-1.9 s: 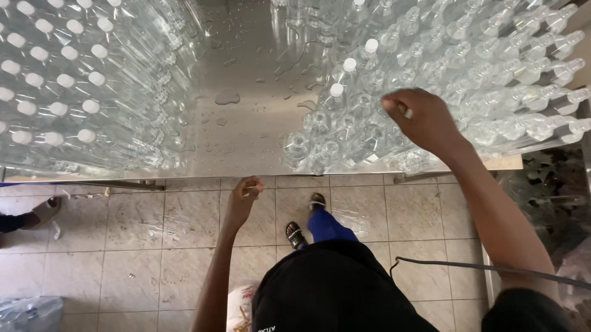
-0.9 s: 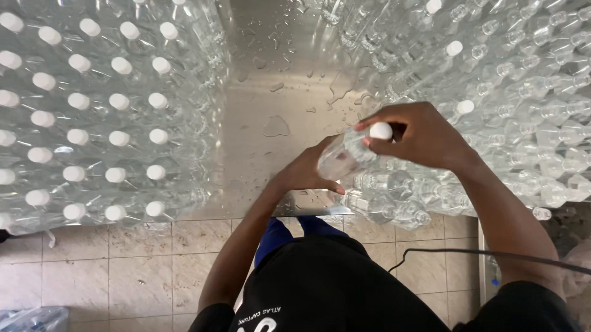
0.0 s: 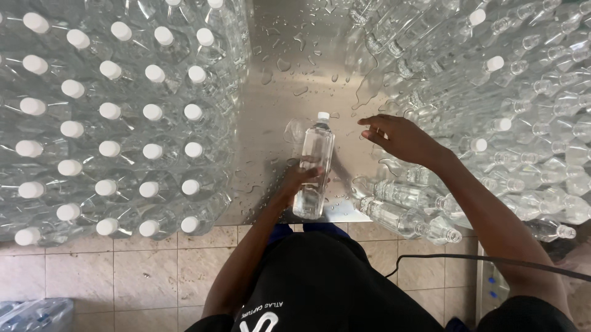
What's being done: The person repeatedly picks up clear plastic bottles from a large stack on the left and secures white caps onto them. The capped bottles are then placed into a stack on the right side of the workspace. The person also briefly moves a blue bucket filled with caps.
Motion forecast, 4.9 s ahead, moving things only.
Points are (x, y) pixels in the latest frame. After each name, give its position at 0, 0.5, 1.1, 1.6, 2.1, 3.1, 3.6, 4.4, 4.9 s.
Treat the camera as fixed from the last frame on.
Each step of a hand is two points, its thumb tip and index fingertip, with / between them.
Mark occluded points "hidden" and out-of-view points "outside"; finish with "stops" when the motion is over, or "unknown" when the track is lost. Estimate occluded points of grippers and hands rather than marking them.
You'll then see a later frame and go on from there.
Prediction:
clear bottle with white cap: (314, 168) (319, 193) (323, 200) (322, 221) (322, 175) outside outside outside outside
clear bottle with white cap: hidden hidden hidden hidden hidden outside outside outside (341, 53)
left hand: (327, 170)/(319, 161) (307, 211)/(322, 181) (318, 214)/(330, 190) (308, 239)/(339, 222) (325, 195)/(325, 154) (285, 187)/(265, 163) (296, 188)/(284, 164) (301, 196)/(293, 172) (319, 169)/(298, 139)
right hand: (365, 132)/(361, 126) (366, 166)/(372, 156) (368, 160)/(392, 179) (372, 205)/(380, 191) (364, 146)/(378, 152) outside outside outside (356, 43)/(360, 28)

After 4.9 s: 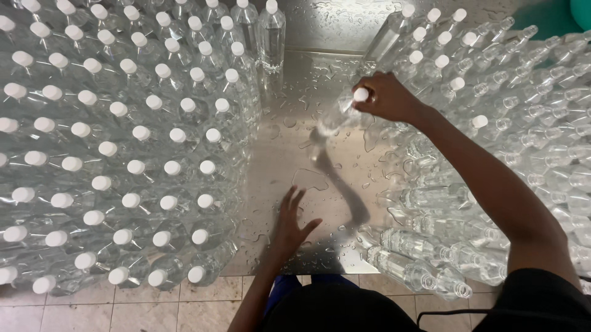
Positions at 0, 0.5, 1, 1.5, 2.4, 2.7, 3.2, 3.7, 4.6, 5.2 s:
clear bottle with white cap: (340, 115) (334, 208) (318, 211) (326, 236) (324, 251) (319, 267) (321, 209) (300, 126) (259, 56) (259, 56)
clear bottle with white cap: (393, 81) (393, 81) (393, 81) (393, 81) (393, 81) (393, 81) (393, 81) (393, 81) (391, 84) (356, 148)
left hand: (324, 219)/(303, 189) (346, 224)/(338, 203) (335, 219)/(317, 200) (330, 257)/(330, 221) (316, 273)/(332, 244) (312, 285)/(333, 267) (322, 225)/(323, 193) (311, 184)/(280, 151) (300, 230)/(287, 207) (344, 212)/(317, 168)
right hand: (353, 106)/(356, 94) (356, 166)/(353, 149) (372, 173)/(370, 160) (363, 207)/(372, 196) (365, 230)/(371, 213) (364, 241)/(376, 232) (361, 182)/(380, 195) (298, 104)/(304, 100) (402, 51)/(416, 55) (376, 129)/(380, 121)

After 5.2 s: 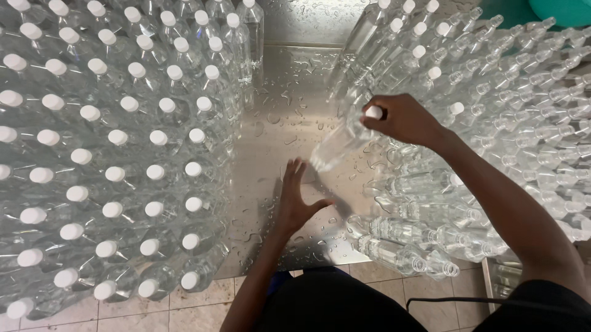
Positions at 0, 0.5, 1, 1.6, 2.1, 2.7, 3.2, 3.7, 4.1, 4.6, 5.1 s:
clear bottle with white cap: (344, 141) (321, 218) (325, 227) (320, 251) (322, 214) (281, 142) (256, 74) stops
clear bottle with white cap: (374, 59) (374, 59) (374, 59) (374, 59) (374, 59) (374, 59) (374, 59) (379, 63) (347, 112) (329, 213) (330, 217)
left hand: (335, 205)/(306, 163) (324, 237)/(324, 194) (325, 251)/(329, 206) (325, 281)/(340, 227) (330, 232)/(320, 192) (305, 167)/(263, 135) (298, 209)/(274, 184) (300, 229)/(283, 206) (333, 197)/(307, 163) (339, 240)/(327, 191) (332, 246)/(329, 196)
right hand: (362, 121)/(365, 113) (354, 189)/(357, 180) (371, 210)/(362, 188) (370, 257)/(377, 225) (360, 176)/(369, 180) (275, 110)/(283, 110) (251, 45)/(258, 35) (386, 33)/(395, 27) (362, 99)/(368, 89) (362, 187)/(354, 173) (371, 210)/(371, 187)

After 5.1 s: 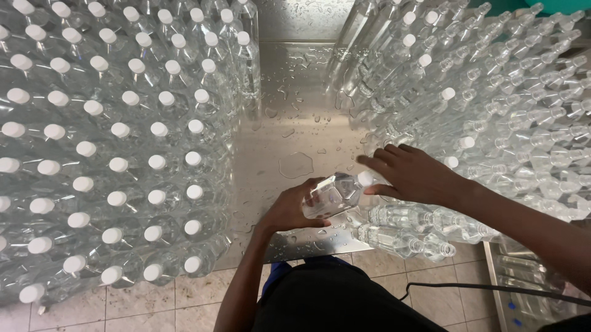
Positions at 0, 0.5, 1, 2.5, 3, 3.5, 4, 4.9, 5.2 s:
clear bottle with white cap: (328, 198) (330, 212) (324, 244) (247, 92) stops
clear bottle with white cap: (353, 30) (353, 30) (353, 30) (353, 30) (359, 25) (342, 80) (355, 183) (323, 252) (324, 248)
left hand: (331, 226)/(327, 179) (329, 238)/(332, 192) (312, 262)/(346, 241) (293, 195)/(268, 171) (297, 212)/(276, 191) (325, 198)/(302, 178) (365, 208)/(351, 169) (320, 274)/(345, 229) (331, 270)/(345, 227)
right hand: (367, 189)/(368, 168) (370, 194)/(383, 196) (372, 244)/(388, 220) (240, 74)/(242, 65) outside (348, 52)/(358, 39) (375, 159)/(368, 146) (370, 256)/(378, 228) (372, 214)/(387, 216)

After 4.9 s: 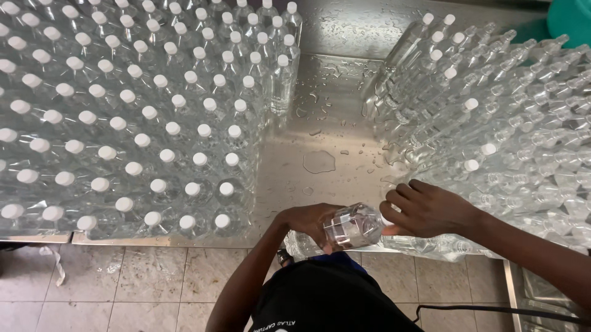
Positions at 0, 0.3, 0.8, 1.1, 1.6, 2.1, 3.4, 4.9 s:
clear bottle with white cap: (337, 231) (338, 228) (330, 193) (303, 151) (280, 98) (279, 107) stops
clear bottle with white cap: (410, 83) (410, 83) (410, 83) (410, 83) (410, 83) (409, 85) (350, 190) (331, 214)
left hand: (332, 252)/(359, 215) (343, 246)/(360, 212) (335, 205)/(340, 171) (320, 165)/(292, 140) (313, 190)/(290, 169) (314, 209)/(296, 191) (352, 215)/(349, 171) (347, 218)/(338, 186)
right hand: (382, 232)/(392, 208) (387, 198)/(401, 204) (365, 161)/(381, 175) (314, 125)/(316, 124) (287, 79)/(283, 74) (424, 54)/(437, 57) (382, 164)/(401, 172) (363, 179)/(382, 193)

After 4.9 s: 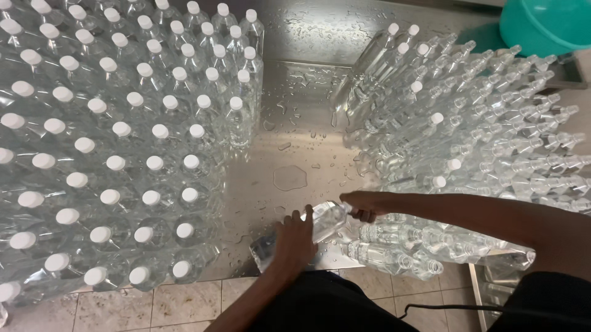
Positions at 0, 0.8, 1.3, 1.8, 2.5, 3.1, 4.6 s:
clear bottle with white cap: (303, 234) (228, 160) (232, 157) (232, 157) hidden hidden hidden
clear bottle with white cap: (370, 58) (370, 58) (373, 58) (333, 101) (301, 222) (305, 227) (315, 248)
left hand: (318, 241)/(308, 207) (269, 198)/(237, 188) (274, 229)/(256, 216) (300, 205)/(283, 190) (314, 212)/(306, 210) (315, 233)/(313, 210) (321, 256)/(332, 232)
right hand: (334, 195)/(353, 209) (221, 141)/(222, 132) (378, 25)/(390, 24) (346, 74)/(354, 65) (363, 159)/(357, 153) (337, 182)/(329, 172) (355, 192)/(362, 205)

